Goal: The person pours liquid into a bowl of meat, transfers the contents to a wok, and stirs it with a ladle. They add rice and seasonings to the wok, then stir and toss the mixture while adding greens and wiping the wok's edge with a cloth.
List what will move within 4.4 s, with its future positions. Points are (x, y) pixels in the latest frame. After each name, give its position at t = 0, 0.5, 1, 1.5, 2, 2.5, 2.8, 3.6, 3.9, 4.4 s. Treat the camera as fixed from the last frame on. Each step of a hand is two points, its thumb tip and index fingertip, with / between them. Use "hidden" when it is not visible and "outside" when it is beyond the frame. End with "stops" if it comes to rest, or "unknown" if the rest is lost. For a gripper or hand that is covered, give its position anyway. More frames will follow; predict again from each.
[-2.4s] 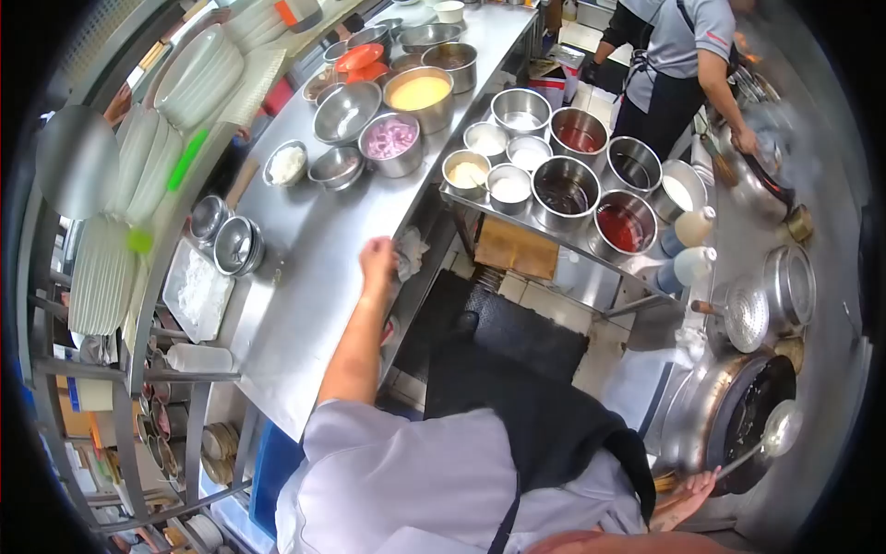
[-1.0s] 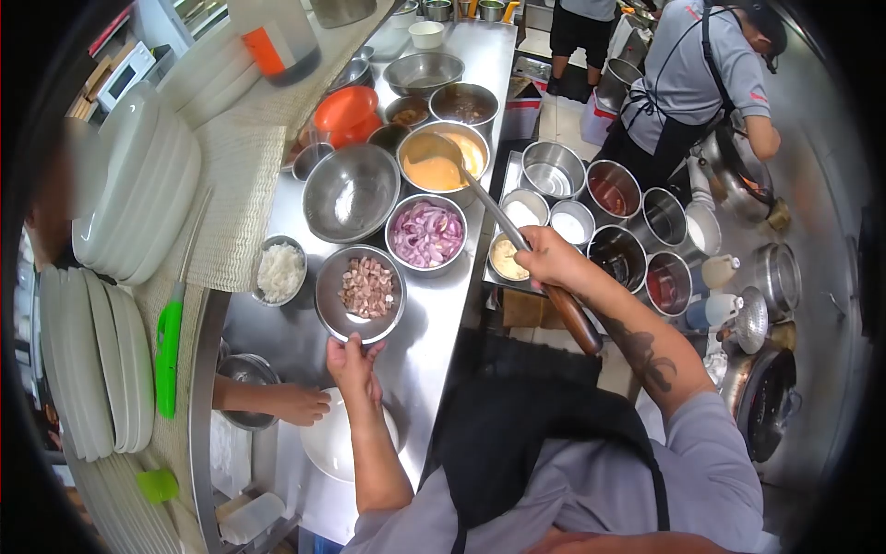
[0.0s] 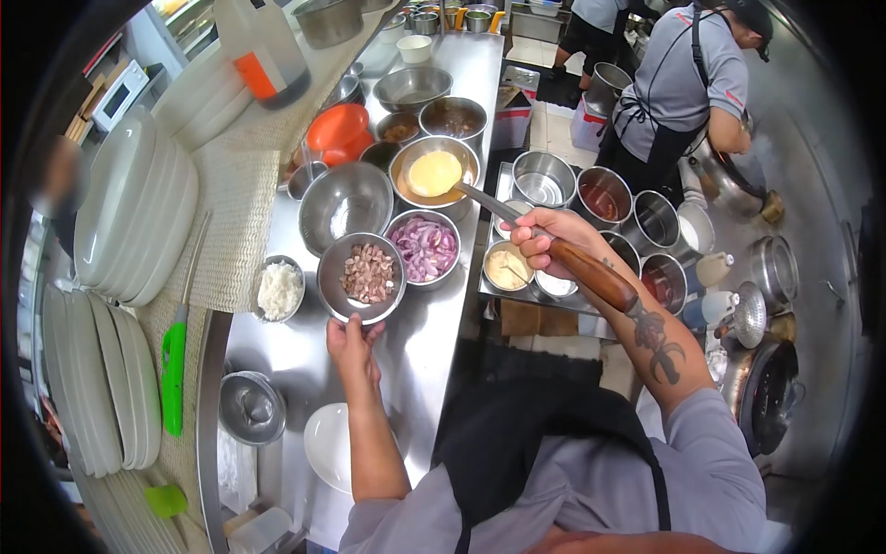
steel ladle with wooden handle: (501, 211) (517, 186) (663, 292) (796, 400) (792, 431) (784, 428) (782, 429) (794, 431) (793, 431) (777, 433)
small steel bowl for diced meat: (361, 278) (385, 223) (519, 223) (739, 297) (789, 351) (794, 354) (796, 359) (795, 389) (799, 394) (801, 327)
left hand: (353, 314)/(353, 313) (378, 252)/(376, 249) (511, 238)/(509, 235) (727, 308)/(726, 304) (781, 349)/(780, 348) (788, 345)/(786, 346) (790, 349)/(788, 350) (791, 378)/(793, 378) (788, 387)/(791, 388) (791, 329)/(787, 328)
right hand: (523, 220)/(513, 226) (559, 205)/(536, 210) (696, 322)/(674, 319) (795, 430)/(789, 420) (787, 442)/(786, 442) (776, 434)/(775, 436) (769, 440)/(768, 444) (787, 435)/(786, 437) (787, 432)/(785, 435) (760, 456)/(763, 452)

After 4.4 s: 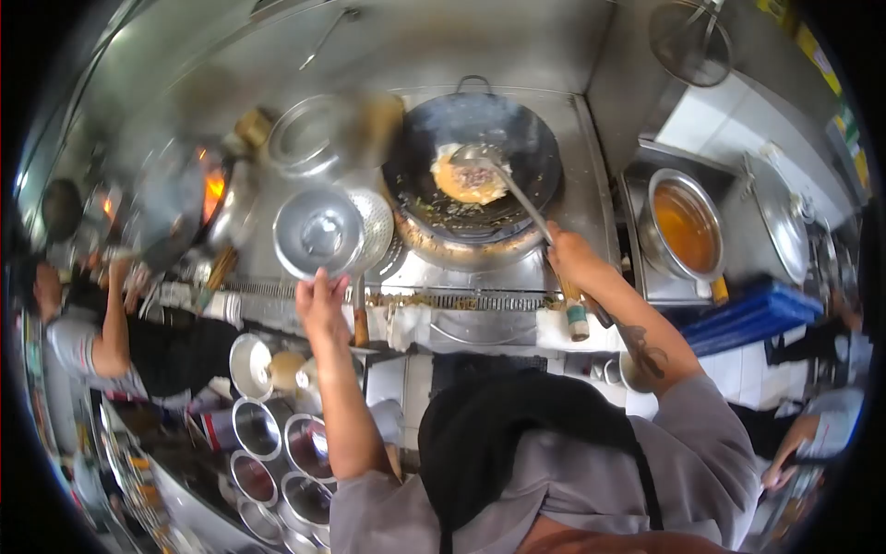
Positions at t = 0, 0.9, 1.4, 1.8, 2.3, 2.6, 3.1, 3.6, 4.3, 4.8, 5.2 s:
steel ladle with wooden handle: (523, 202) (524, 180) (504, 204) (533, 188) (522, 198) (526, 218) (550, 197) (535, 197) (547, 193) (538, 211) (536, 217)
small steel bowl for diced meat: (318, 233) outside outside hidden hidden hidden hidden hidden hidden hidden hidden
left hand: (320, 270)/(320, 281) outside outside (423, 495)/(421, 490) (489, 373)/(487, 369) (547, 372)/(540, 351) (556, 376)/(549, 351) (556, 374)/(550, 351) (539, 386)/(524, 356) (550, 381)/(543, 351) (553, 376)/(549, 349)
right hand: (554, 250)/(550, 234) (553, 202)/(545, 190) (537, 214)/(535, 207) (565, 224)/(561, 216) (546, 233)/(549, 236) (556, 259)/(554, 256) (560, 223)/(561, 223) (553, 227)/(552, 226) (575, 234)/(574, 226) (559, 236)/(556, 240) (565, 248)/(558, 239)

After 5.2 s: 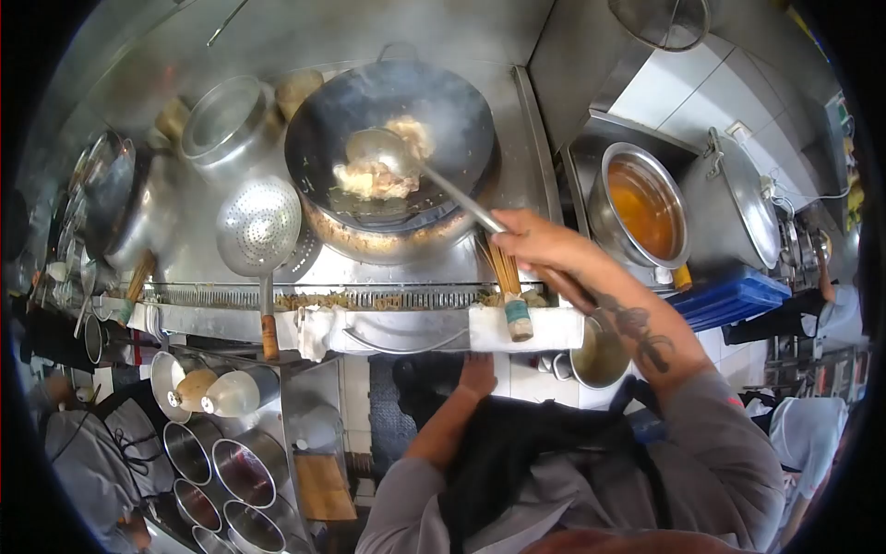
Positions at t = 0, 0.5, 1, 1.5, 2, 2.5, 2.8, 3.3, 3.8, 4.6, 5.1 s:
steel ladle with wooden handle: (460, 198) (467, 183) (456, 198) (468, 217) (462, 194) (428, 190) (427, 164) (456, 184) (453, 215) (453, 163) (415, 179)
black wok: (390, 144) (390, 144) (390, 144) (390, 144) (390, 144) (390, 144) (390, 140) (391, 157) (401, 163) (387, 141) (382, 140)
left hand: (495, 377)/(488, 347) (491, 371)/(488, 349) (494, 375)/(489, 346) (492, 376)/(487, 349) (492, 361)/(488, 341) (412, 242)/(401, 212) (411, 218)/(402, 223) (430, 251)/(413, 263) (442, 255)/(423, 266) (424, 221)/(410, 222) (417, 220)/(408, 221)
right hand: (498, 237)/(489, 225) (513, 237)/(509, 208) (515, 259)/(506, 224) (534, 275)/(525, 248) (495, 231)/(486, 226) (467, 232)/(461, 233) (465, 221)/(471, 200) (516, 234)/(507, 210) (533, 269)/(510, 235) (493, 210)/(495, 192) (465, 226)/(461, 210)

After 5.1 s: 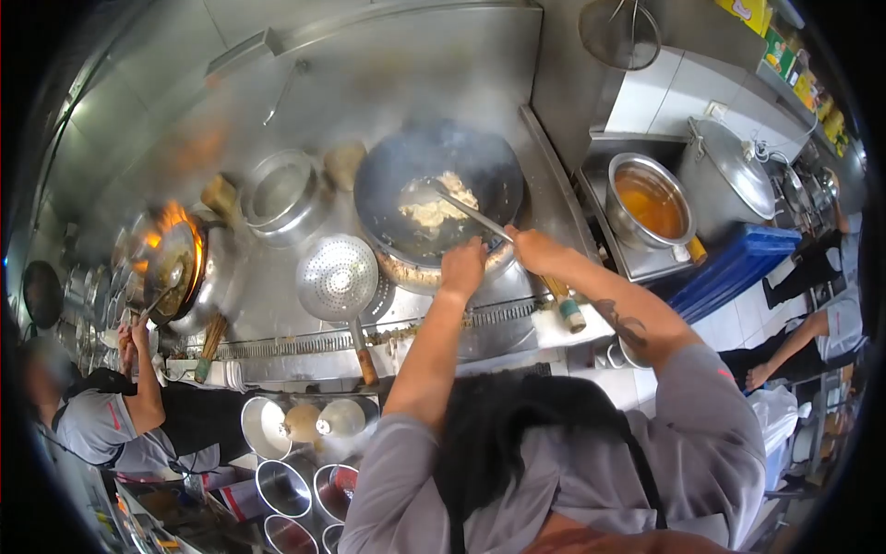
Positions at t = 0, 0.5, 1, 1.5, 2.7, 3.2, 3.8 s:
steel ladle with wooden handle: (479, 217) (492, 216) (506, 210) (502, 220) (525, 197) (495, 206) (496, 193)
left hand: (485, 247)/(478, 249) (482, 249)/(474, 252) (483, 248)/(475, 252) (487, 247)/(477, 253) (496, 245)/(485, 251) (488, 249)/(480, 251) (470, 387)/(466, 381)
right hand: (522, 244)/(516, 234) (538, 246)/(529, 234) (552, 236)/(545, 228) (551, 243)/(540, 231) (576, 228)/(564, 209) (527, 234)/(523, 220) (528, 231)/(524, 212)

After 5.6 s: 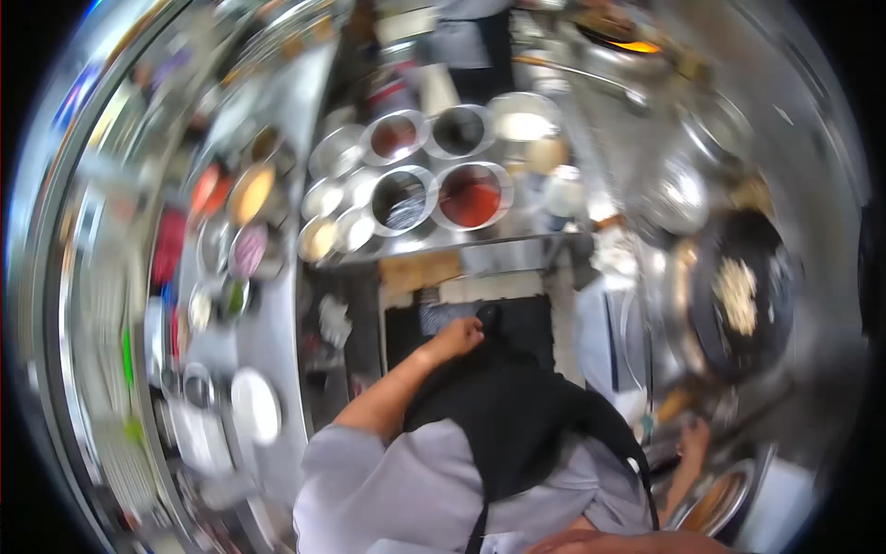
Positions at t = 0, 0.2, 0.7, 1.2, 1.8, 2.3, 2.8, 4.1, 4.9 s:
steel bowl of white rice: (201, 306) (201, 306) (201, 306) (198, 306) (198, 307) (192, 309) (218, 325) (283, 257) (292, 238)
small metal seasoning spoon: hidden hidden (342, 236) (342, 236) (342, 236) (342, 236) (339, 235) (343, 191) (336, 179)
left hand: (483, 335)/(481, 327) (392, 322)/(391, 318) (225, 337)/(227, 335) (205, 325)/(209, 327) (211, 317)/(217, 318) (207, 323)/(207, 324) (239, 354)/(240, 353) (299, 290)/(301, 289) (306, 267)/(307, 266)
right hand: (684, 424)/(696, 417) (681, 347)/(692, 327) (495, 304)/(497, 277) (439, 303)/(445, 275) (411, 296)/(415, 269) (354, 264)/(350, 247) (312, 240)/(312, 235) (323, 173)/(324, 173) (319, 148)/(319, 150)

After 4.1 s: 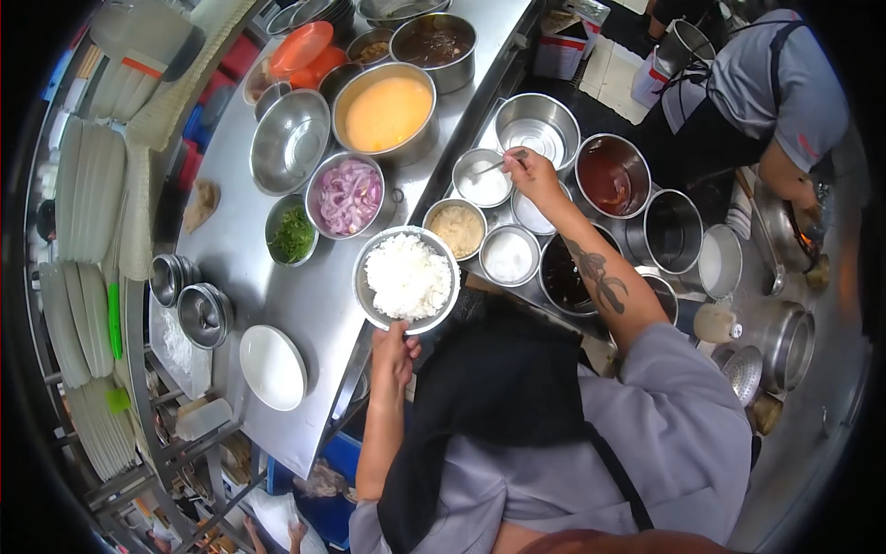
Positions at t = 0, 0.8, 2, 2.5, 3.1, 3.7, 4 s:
steel bowl of white rice: (407, 280) (429, 251) (448, 243) (452, 239) (433, 267) (355, 324) (358, 318)
small metal seasoning spoon: (493, 166) (509, 166) (563, 209) (573, 194) (536, 199) (461, 230) (464, 217)
left hand: (406, 322)/(407, 318) (427, 292)/(425, 286) (438, 284)/(439, 282) (442, 280)/(442, 275) (429, 307)/(429, 300) (370, 360)/(367, 353) (373, 354)/(369, 349)
right hand: (507, 159)/(505, 157) (552, 156)/(545, 155) (591, 206)/(587, 204) (622, 195)/(614, 196) (572, 213)/(567, 207) (471, 233)/(470, 228) (471, 223)/(469, 216)

